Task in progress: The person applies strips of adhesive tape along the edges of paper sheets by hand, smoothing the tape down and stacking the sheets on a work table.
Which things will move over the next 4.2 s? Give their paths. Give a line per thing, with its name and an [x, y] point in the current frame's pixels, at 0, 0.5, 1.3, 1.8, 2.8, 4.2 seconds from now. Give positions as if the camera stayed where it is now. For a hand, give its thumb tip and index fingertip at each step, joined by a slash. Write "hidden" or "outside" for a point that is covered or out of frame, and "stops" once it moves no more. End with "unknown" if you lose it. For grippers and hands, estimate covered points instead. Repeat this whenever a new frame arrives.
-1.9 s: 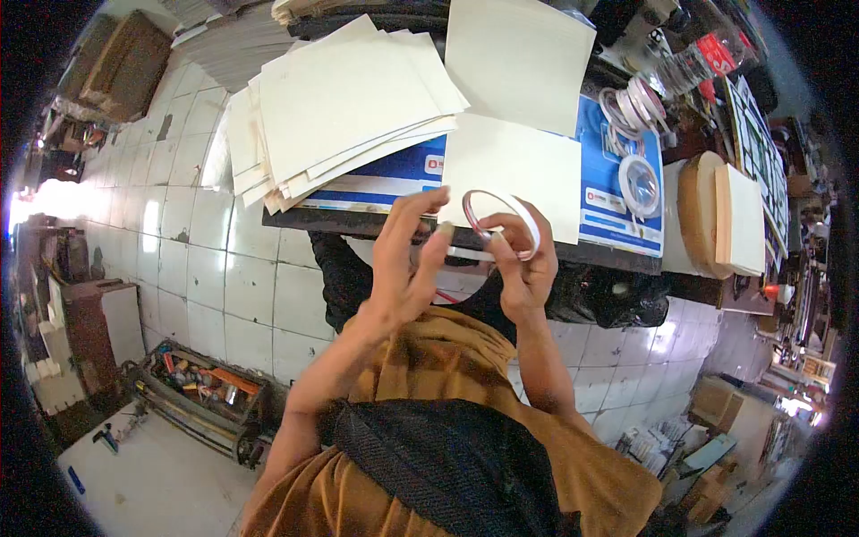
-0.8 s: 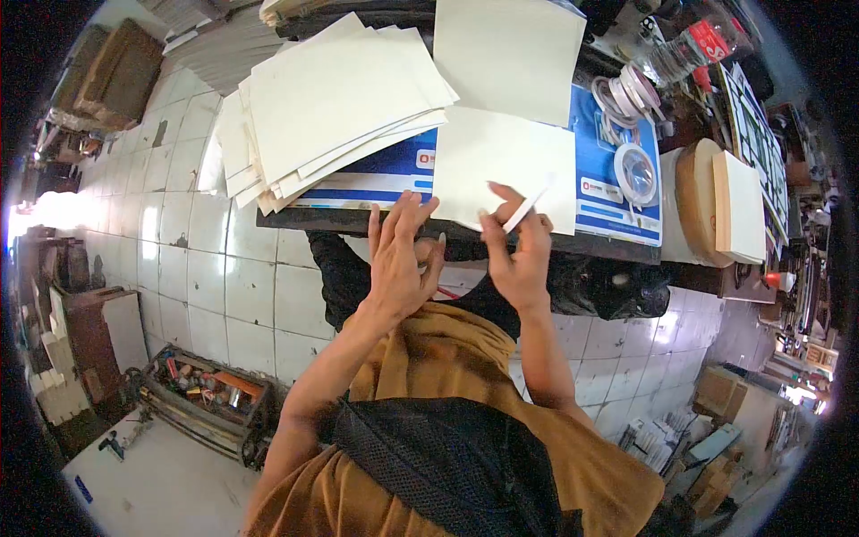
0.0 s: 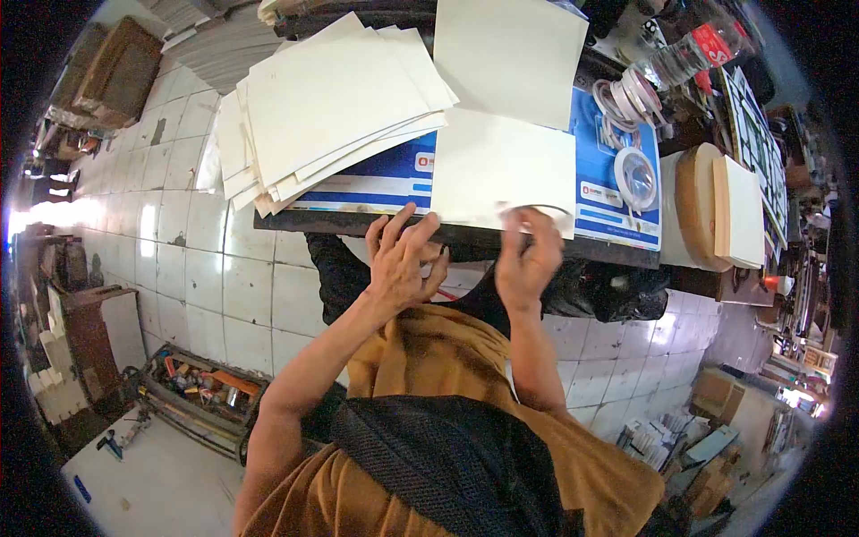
thin white tape roll: [537, 217] [581, 228] [550, 215] [539, 213] [523, 205] [469, 300]
small strip of white tape: hidden hidden [456, 215] [446, 223] [338, 276] hidden
left hand: [438, 251]/[435, 218] [447, 243]/[445, 215] [449, 231]/[449, 212] [444, 230]/[434, 203] [332, 271]/[337, 268] [313, 325]/[303, 328]
right hand: [508, 219]/[513, 209] [587, 225]/[584, 220] [507, 211]/[526, 191] [490, 214]/[518, 184] [471, 216]/[504, 179] [433, 315]/[434, 304]

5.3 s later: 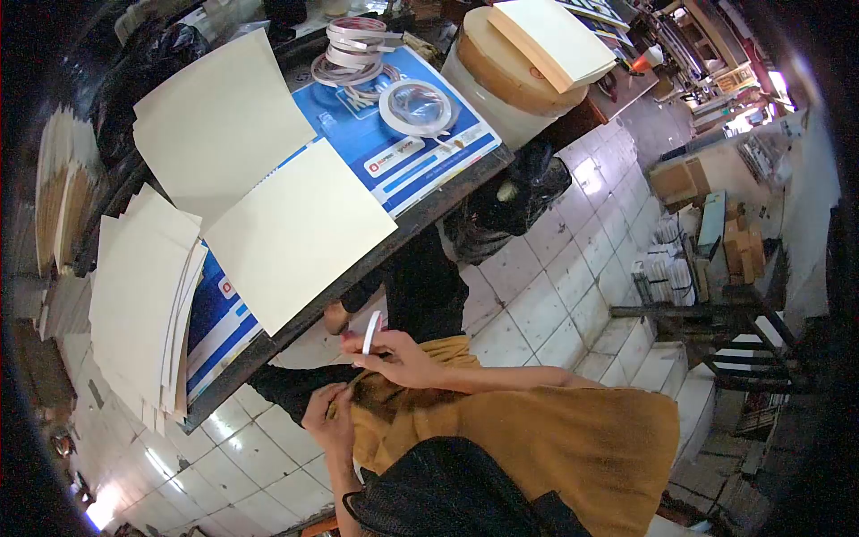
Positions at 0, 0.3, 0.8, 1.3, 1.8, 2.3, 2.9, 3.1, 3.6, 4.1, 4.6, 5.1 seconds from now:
thin white tape roll: [372, 332] [378, 335] [357, 342] [391, 297] [367, 301] [375, 315] [349, 294] [327, 304] [331, 299] [332, 296] [440, 190] [436, 196]
left hand: [349, 392]/[338, 385] [372, 382]/[365, 370] [360, 387]/[347, 381] [319, 377]/[307, 364] [343, 336]/[342, 331] [315, 359]/[313, 359] [293, 347]/[243, 325] [295, 346]/[241, 330] [298, 343]/[264, 332] [303, 344]/[271, 330] stops
right hand: [355, 361]/[345, 346] [368, 367]/[348, 342] [358, 387]/[327, 353] [342, 336]/[299, 314] [347, 300]/[308, 269] [357, 307]/[315, 307] [297, 311]/[274, 279] [277, 316]/[254, 289] [282, 309]/[262, 286] [284, 308]/[267, 286] [407, 207]/[411, 197] [403, 216]/[405, 210]

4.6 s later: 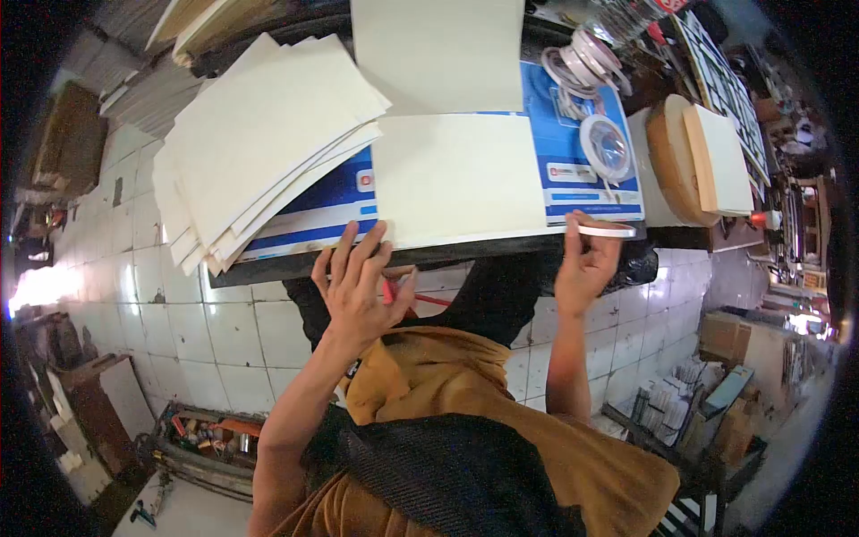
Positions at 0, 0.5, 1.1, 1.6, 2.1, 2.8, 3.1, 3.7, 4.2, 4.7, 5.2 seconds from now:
thin white tape roll: [603, 230] [593, 231] [574, 261] [564, 324] [610, 312] [613, 311] [546, 250] [454, 241] [527, 219] [591, 221] [587, 221]
cream paper sheet: [458, 177] [458, 177] [438, 166] [438, 165] [339, 126] [265, 127] stops
cream paper sheet: [439, 52] [439, 52] [439, 52] [439, 52] [439, 52] [447, 96] [451, 151] [450, 160] stops
left hand: [405, 273]/[387, 252] [403, 272]/[388, 249] [499, 242]/[498, 198] [510, 244]/[499, 195] [346, 233]/[383, 169] [506, 165]/[496, 118] [451, 275]/[425, 221] [412, 290]/[360, 265] [414, 279]/[386, 254] [415, 277]/[408, 246] [420, 279]/[407, 246]
right hand: [570, 224]/[576, 218] [557, 228]/[564, 225] [532, 247]/[540, 242] [532, 285]/[535, 279] [593, 285]/[600, 274] [588, 286]/[599, 274] [494, 246]/[506, 229] [399, 249]/[399, 233] [490, 222]/[494, 207] [556, 215]/[559, 213] [550, 216]/[554, 214]

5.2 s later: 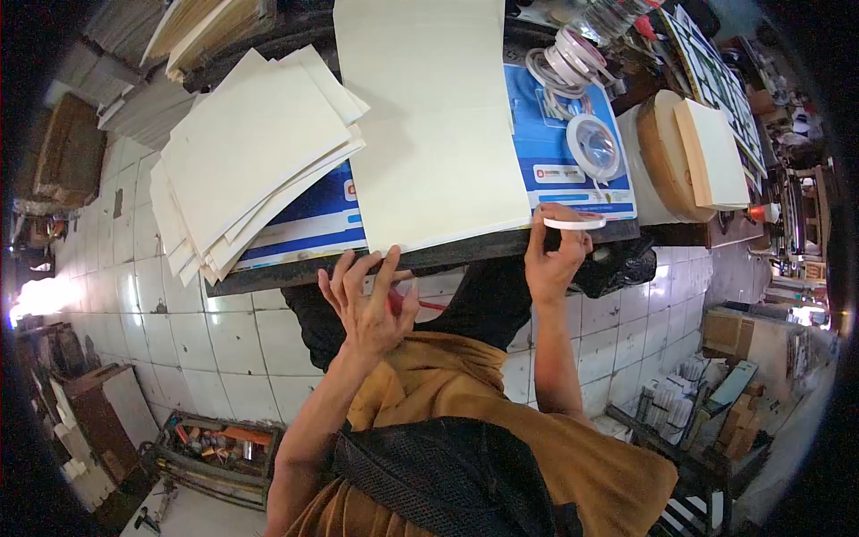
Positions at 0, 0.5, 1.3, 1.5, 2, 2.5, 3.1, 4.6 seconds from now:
thin white tape roll: [574, 222] [548, 265] [605, 319] [602, 316] [599, 286] [461, 232] [446, 230] [535, 244]
cream paper sheet: [435, 169] [408, 175] [169, 122] [254, 139] [243, 151] stops
cream paper sheet: [420, 44] [420, 44] [420, 44] [420, 44] [432, 123] [426, 158] [426, 158] [406, 175]
left hand: [409, 284]/[395, 252] [478, 247]/[470, 200] [247, 245]/[211, 145] [311, 171]/[300, 137] [473, 181]/[460, 134] [403, 276]/[360, 237] [404, 272]/[380, 248] [434, 238]/[432, 198]
right hand: [537, 218]/[541, 216] [510, 252]/[515, 247] [581, 291]/[586, 285] [576, 291]/[581, 284] [565, 267]/[574, 259] [406, 235]/[405, 213] [396, 238]/[392, 217] [490, 238]/[501, 233]

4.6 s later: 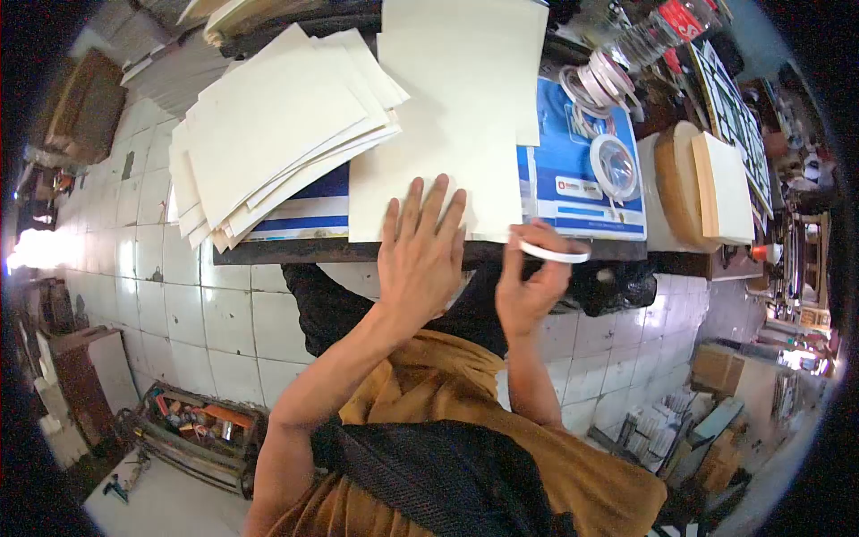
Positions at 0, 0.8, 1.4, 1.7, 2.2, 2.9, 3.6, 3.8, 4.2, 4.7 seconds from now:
thin white tape roll: [554, 250] [585, 248] [647, 289] [630, 295] [591, 249] [477, 230] [599, 201] [583, 198] [579, 197] [573, 258]
cream paper sheet: [436, 168] [440, 172] [506, 215] [300, 108] [279, 122] stops
cream paper sheet: [463, 47] [463, 47] [463, 47] [463, 47] [464, 158] [459, 161] [459, 161] [459, 161] [459, 161] [429, 160]
left hand: [455, 234]/[459, 194] [510, 238]/[454, 190] [362, 255]/[381, 154] [382, 123]/[367, 76] [501, 227]/[478, 170] [423, 269]/[396, 228] [425, 264]/[401, 242] [425, 266]/[402, 244] [427, 269]/[403, 236] [476, 232]/[478, 189]
right hand: [511, 239]/[523, 235] [546, 238]/[554, 239] [631, 258]/[633, 261] [616, 271]/[619, 269] [554, 228]/[567, 215] [425, 226]/[428, 197] [559, 194]/[564, 186] [544, 195]/[549, 191] [541, 195]/[545, 188] [538, 243]/[542, 233]

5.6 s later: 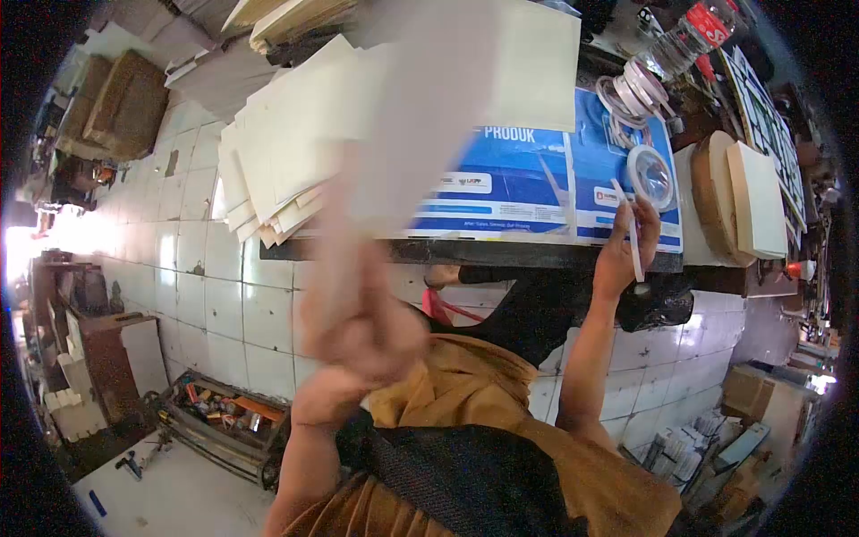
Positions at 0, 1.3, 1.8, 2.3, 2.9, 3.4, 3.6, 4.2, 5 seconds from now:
thin white tape roll: [635, 247] [610, 262] [555, 259] [556, 250] [629, 213] [627, 219] [622, 229] [596, 249] [650, 311]
cream paper sheet: [419, 114] [355, 131] stops
cream paper sheet: [532, 67] [519, 164] stops
left hand: [352, 248]/[324, 209] [494, 281]/[458, 214] [489, 287]/[461, 226] [489, 285]/[463, 234] [488, 278]/[471, 247] [483, 276]/[471, 246] [483, 269]/[464, 233] [539, 235]/[534, 194] [539, 234]/[533, 191]
right hand: [621, 206]/[635, 199] [581, 228]/[588, 218] [501, 237]/[505, 221] [509, 232]/[511, 208] [595, 208]/[602, 191] [592, 214]/[599, 212] [584, 220]/[592, 218] [562, 249]/[571, 229] [652, 301]/[638, 265]

